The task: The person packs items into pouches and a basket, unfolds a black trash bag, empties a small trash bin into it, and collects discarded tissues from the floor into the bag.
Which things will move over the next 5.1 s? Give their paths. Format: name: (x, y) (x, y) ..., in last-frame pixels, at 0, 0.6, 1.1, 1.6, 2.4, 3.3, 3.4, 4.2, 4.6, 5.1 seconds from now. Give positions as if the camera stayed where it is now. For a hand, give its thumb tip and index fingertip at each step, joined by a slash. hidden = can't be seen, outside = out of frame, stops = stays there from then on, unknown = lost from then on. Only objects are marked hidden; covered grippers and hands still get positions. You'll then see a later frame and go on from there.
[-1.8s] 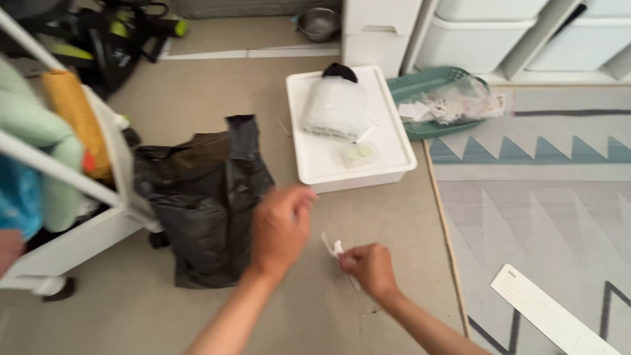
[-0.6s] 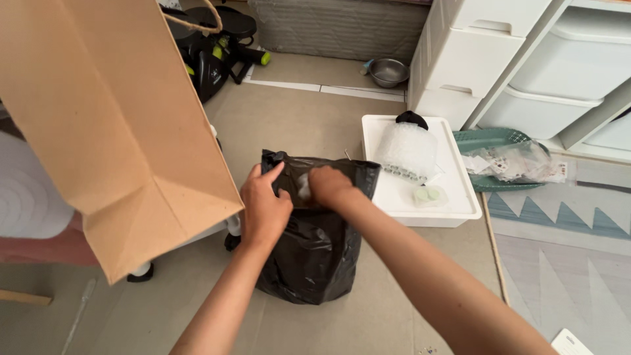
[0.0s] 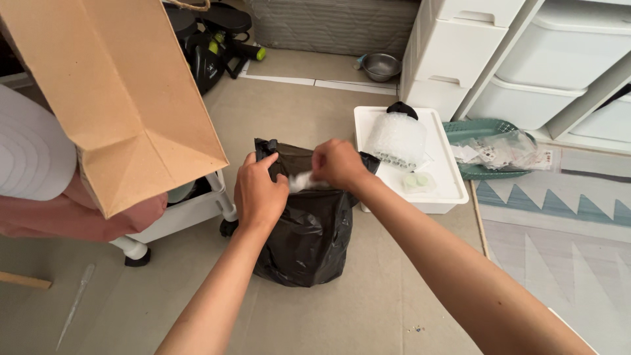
black plastic trash bag: (306, 217) (308, 217) (313, 200) stops
crumpled white tissue: (301, 181) (300, 166) (326, 135) (427, 192) (419, 216) (455, 219) (451, 226) (378, 233) (370, 237) (418, 234)
left hand: (280, 175)/(276, 155) (304, 179)/(288, 157) (288, 180)/(283, 164) (385, 203)/(394, 198) (384, 225)/(392, 222) (377, 235)/(382, 234) (377, 239)/(381, 235) (347, 276)/(349, 257) (360, 274)/(353, 250) (413, 288)/(403, 265)
right hand: (313, 173)/(318, 164) (308, 160)/(303, 156) (334, 130)/(338, 126) (442, 202)/(427, 184) (422, 226)/(420, 209) (468, 218)/(466, 206) (457, 226)/(453, 219) (385, 241)/(384, 226) (381, 241)/(373, 226) (429, 235)/(426, 218)

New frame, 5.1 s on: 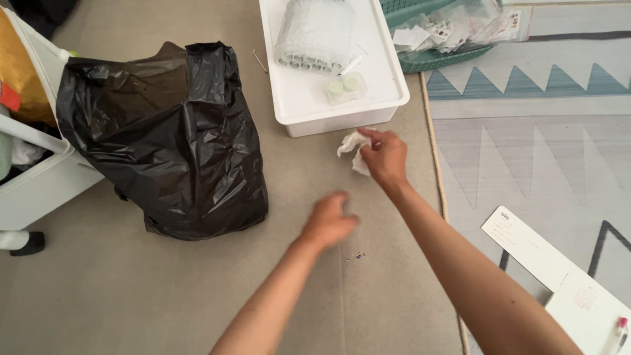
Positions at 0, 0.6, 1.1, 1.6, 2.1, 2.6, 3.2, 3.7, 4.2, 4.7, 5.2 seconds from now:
black plastic trash bag: (170, 141) (170, 141) (170, 141) (170, 141) (170, 141) (170, 141) (170, 141) (170, 141) (157, 187) (169, 175) (179, 166)
crumpled white tissue: (354, 149) (334, 190) (375, 216) (355, 221) (330, 192) (297, 164) (331, 195) (313, 143) outside (151, 92) (106, 41)
left hand: (350, 213)/(340, 189) (301, 210)/(303, 202) (315, 216)/(316, 196) (307, 223)/(311, 195) (309, 217)/(309, 199) (303, 239)/(307, 199) (274, 230)/(281, 225) (127, 213)/(130, 194) (69, 141)/(82, 123) (76, 111)/(69, 84) (85, 123)/(73, 93)
right hand: (366, 148)/(361, 128) (349, 186)/(328, 185) (385, 212)/(379, 201) (369, 236)/(360, 207) (333, 194)/(328, 181) (308, 164)/(300, 152) (343, 200)/(338, 197) (316, 140)/(312, 142) outside (174, 98)/(175, 87) (136, 44)/(136, 41)

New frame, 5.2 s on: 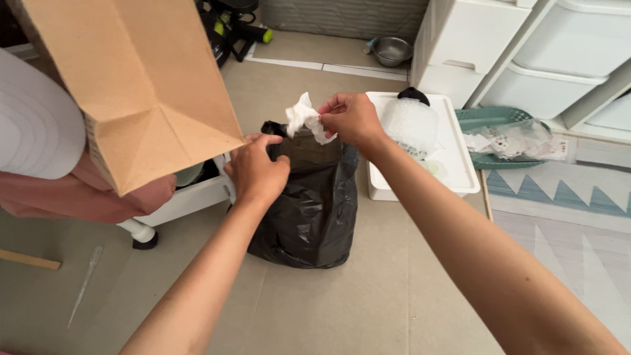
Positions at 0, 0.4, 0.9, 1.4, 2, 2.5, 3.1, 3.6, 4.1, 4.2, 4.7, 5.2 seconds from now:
crumpled white tissue: (307, 118) (311, 125) (327, 114) (367, 125) (442, 176) (487, 220) (459, 237) (442, 277) (437, 300) (435, 302) (443, 257) (412, 224)
left hand: (284, 161)/(279, 143) (298, 153)/(273, 116) (297, 140)/(299, 133) (301, 162)/(318, 132) (379, 166)/(390, 152) (426, 202)/(436, 190) (413, 244)/(416, 230) (401, 256)/(403, 245) (382, 275)/(383, 265) (377, 277)/(378, 267) (379, 283)/(383, 276) (388, 274)/(392, 268)
right hand: (323, 122)/(323, 121) (328, 127)/(330, 119) (338, 124)/(338, 114) (382, 132)/(382, 131) (450, 180)/(451, 173) (501, 225)/(497, 212) (463, 246)/(467, 235) (455, 278)/(443, 267) (433, 309)/(430, 298) (434, 312)/(433, 299) (448, 259)/(451, 263) (407, 232)/(416, 223)

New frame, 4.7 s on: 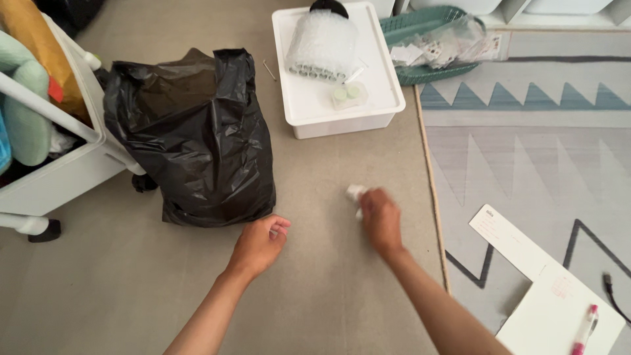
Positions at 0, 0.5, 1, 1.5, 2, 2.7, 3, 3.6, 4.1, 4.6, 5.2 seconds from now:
black plastic trash bag: (197, 138) (197, 138) (197, 138) (197, 138) (197, 138) (197, 138) (132, 194) (191, 188) (184, 194) (124, 210) (132, 208)
crumpled white tissue: (357, 196) (326, 166) (369, 163) (386, 199) (315, 196) outside (76, 51) (166, 115) hidden hidden hidden
left hand: (281, 235)/(288, 226) (291, 223)/(298, 216) (302, 215)/(307, 208) (305, 217)/(310, 209) (275, 214)/(284, 204) (36, 143)/(43, 130) (52, 132)/outside (134, 111)/(117, 104) (114, 112)/(114, 102) (63, 148)/(69, 144) (73, 133)/(85, 143)
right hand: (362, 198)/(365, 201) (321, 175)/(329, 164) (378, 169)/(373, 165) (383, 214)/(387, 201) (319, 190)/(314, 192) outside (79, 52)/(78, 40) (175, 107)/(173, 99) (162, 89)/(175, 87) (206, 66)/(202, 62) (206, 130)/(231, 114)

